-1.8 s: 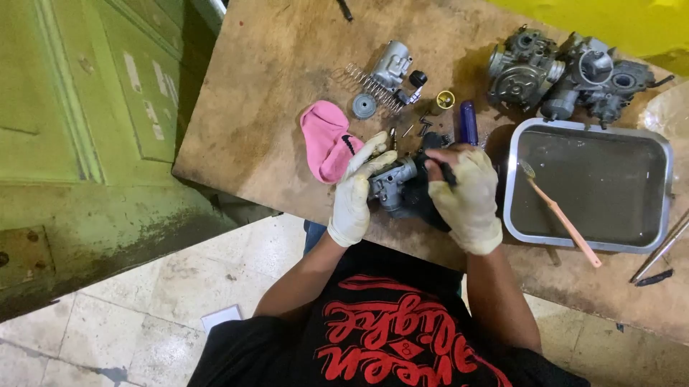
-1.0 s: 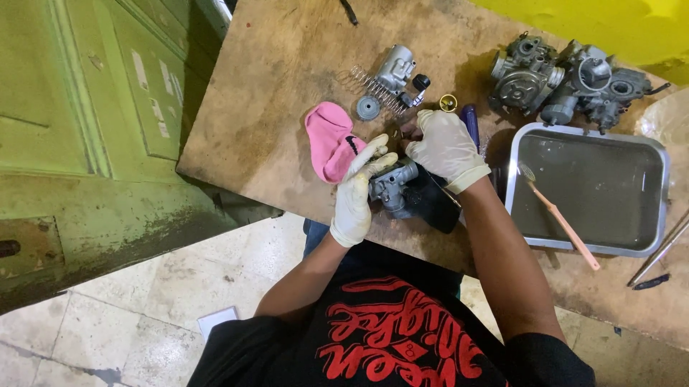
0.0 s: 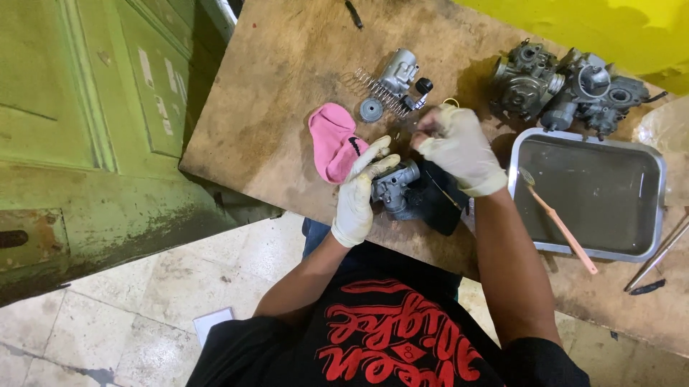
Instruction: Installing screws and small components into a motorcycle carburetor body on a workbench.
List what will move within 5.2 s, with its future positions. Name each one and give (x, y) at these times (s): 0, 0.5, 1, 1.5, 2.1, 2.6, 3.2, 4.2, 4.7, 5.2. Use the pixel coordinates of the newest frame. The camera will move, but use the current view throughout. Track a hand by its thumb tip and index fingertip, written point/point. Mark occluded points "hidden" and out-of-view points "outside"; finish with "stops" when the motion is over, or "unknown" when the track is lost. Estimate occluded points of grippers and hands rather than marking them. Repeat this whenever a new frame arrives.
right hand: (410, 144)/(413, 135) (428, 148)/(424, 146) (460, 119)/(463, 116) (464, 128)/(470, 115) (460, 115)/(457, 93) (432, 170)/(437, 158) (428, 164)/(426, 155) (385, 215)/(390, 205) (381, 205)/(382, 196) (385, 199)/(385, 191)

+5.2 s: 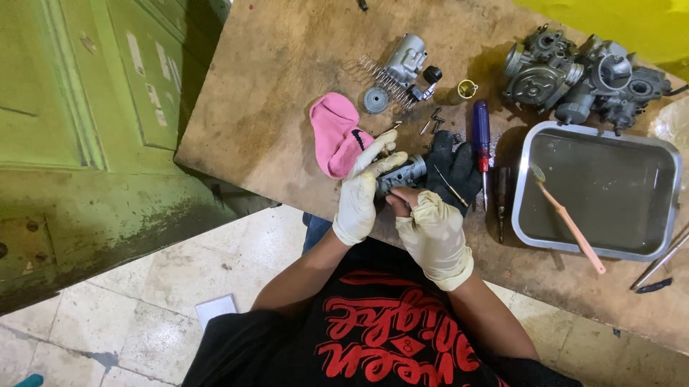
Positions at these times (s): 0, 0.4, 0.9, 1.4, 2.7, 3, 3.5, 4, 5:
silver carburetor body: (399, 178) (403, 180) (402, 186) (400, 190) (392, 203) (396, 202) stops
blue and red handled screwdriver: (482, 151) (482, 151) (482, 151) (484, 130) (453, 350) (438, 331) (434, 327) (444, 317) (445, 309)
small brass screw: hidden hidden hidden hidden (385, 209) (389, 209) (388, 206) (389, 206) (389, 195)
left hand: (370, 173)/(408, 152) (372, 183)/(410, 157) (370, 181)/(408, 157) (365, 181)/(405, 158) (353, 192)/(381, 147) (357, 189)/(384, 148) (357, 189)/(384, 147) (359, 189)/(386, 147) (365, 191)/(390, 147)
right hand: (389, 197)/(390, 189) (389, 196)/(393, 193) (449, 175)/(454, 170) (480, 133)/(495, 122) (471, 291)/(491, 290) (459, 280)/(479, 275) (449, 275)/(465, 269) (459, 264)/(477, 259) (441, 275)/(448, 274)

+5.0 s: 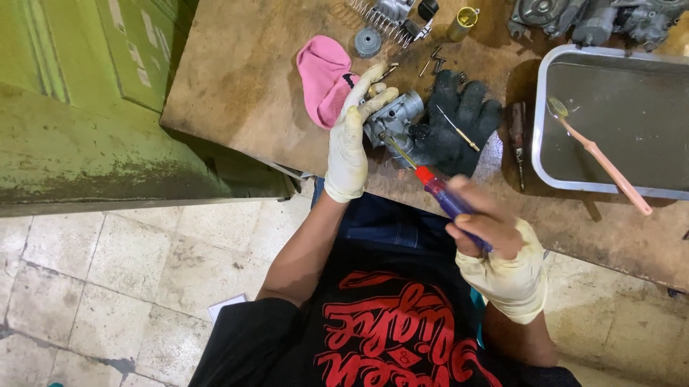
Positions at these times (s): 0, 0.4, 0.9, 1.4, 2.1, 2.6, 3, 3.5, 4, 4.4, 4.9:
left hand: (348, 110)/(378, 71) (350, 111)/(378, 70) (360, 106)/(406, 91) (356, 104)/(400, 89) (358, 110)/(404, 92) (360, 109)/(405, 90) (361, 112)/(404, 90) (369, 112)/(400, 89) (379, 125)/(400, 85) stops
right hand: (451, 226)/(457, 217) (459, 225)/(465, 203) (443, 220)/(462, 203) (462, 221)/(466, 193) (464, 231)/(463, 208) (459, 233)/(466, 202) (464, 228)/(484, 198) (450, 223)/(483, 192) (452, 215)/(470, 216) (452, 217)/(463, 208) (451, 227)/(463, 208)

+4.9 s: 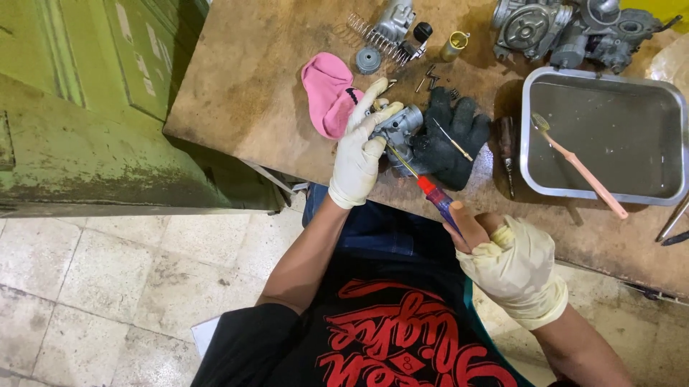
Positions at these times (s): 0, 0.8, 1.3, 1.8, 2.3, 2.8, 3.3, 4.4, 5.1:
blue and red handled screwdriver: (435, 196) (441, 203) (421, 207) (488, 185) (472, 178) (487, 165) (476, 134) stops
left hand: (383, 134)/(401, 99) (382, 140)/(403, 102) (380, 138)/(402, 108) (368, 131)/(395, 106) (380, 132)/(399, 108) (377, 134)/(397, 107) (378, 133)/(398, 106) (376, 124)/(387, 97) (364, 118)/(371, 91)
right hand: (452, 229)/(462, 212) (459, 220)/(468, 208) (460, 229)/(489, 246) (507, 209)/(518, 197) (469, 189)/(485, 179) (490, 186)/(499, 172) (440, 160)/(458, 138) (410, 149)/(410, 136) (403, 143)/(399, 137)

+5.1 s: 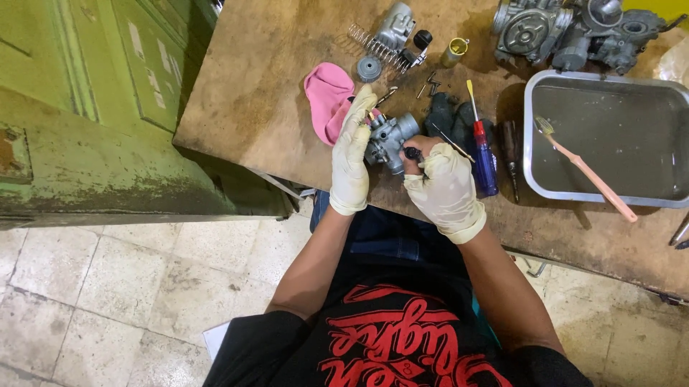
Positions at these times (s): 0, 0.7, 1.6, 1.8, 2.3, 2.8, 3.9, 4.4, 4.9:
thin metal jet needle: (452, 142) hidden (392, 172) (386, 172) (383, 166) (387, 167) (462, 128) (458, 133) hidden
right hand: (406, 148)/(403, 143) (437, 148)/(429, 141) (405, 187)/(403, 183) (396, 184)/(395, 180) (397, 178)/(390, 175) (398, 181)/(392, 177) (477, 153)/(475, 149) (476, 152)/(485, 152) (444, 109)/(451, 107)

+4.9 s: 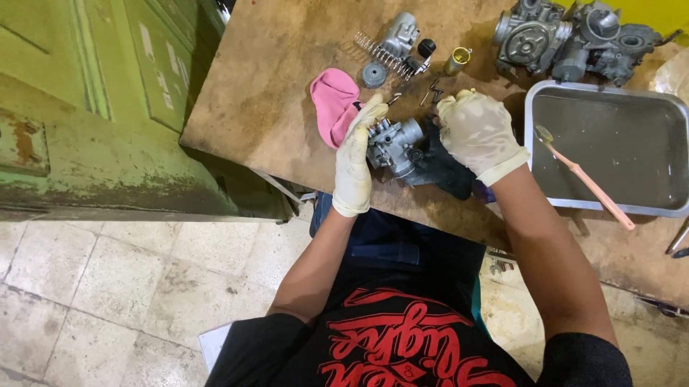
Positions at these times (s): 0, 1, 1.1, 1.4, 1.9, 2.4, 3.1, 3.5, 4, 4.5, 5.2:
left hand: (362, 126)/(386, 110) (364, 129)/(386, 111) (363, 129)/(385, 111) (360, 127)/(384, 110) (361, 128)/(385, 111) (352, 129)/(370, 109) (348, 127)/(369, 106) (342, 129)/(359, 103) stops
right hand: (447, 117)/(454, 114) (397, 158)/(395, 155) (398, 157)/(396, 154) (440, 132)/(450, 129) (423, 124)/(425, 112) (373, 174)/(397, 122) (431, 133)/(463, 127) (446, 125)/(477, 124) (406, 182)/(417, 126) (431, 161)/(434, 123) (501, 133)/(503, 113)

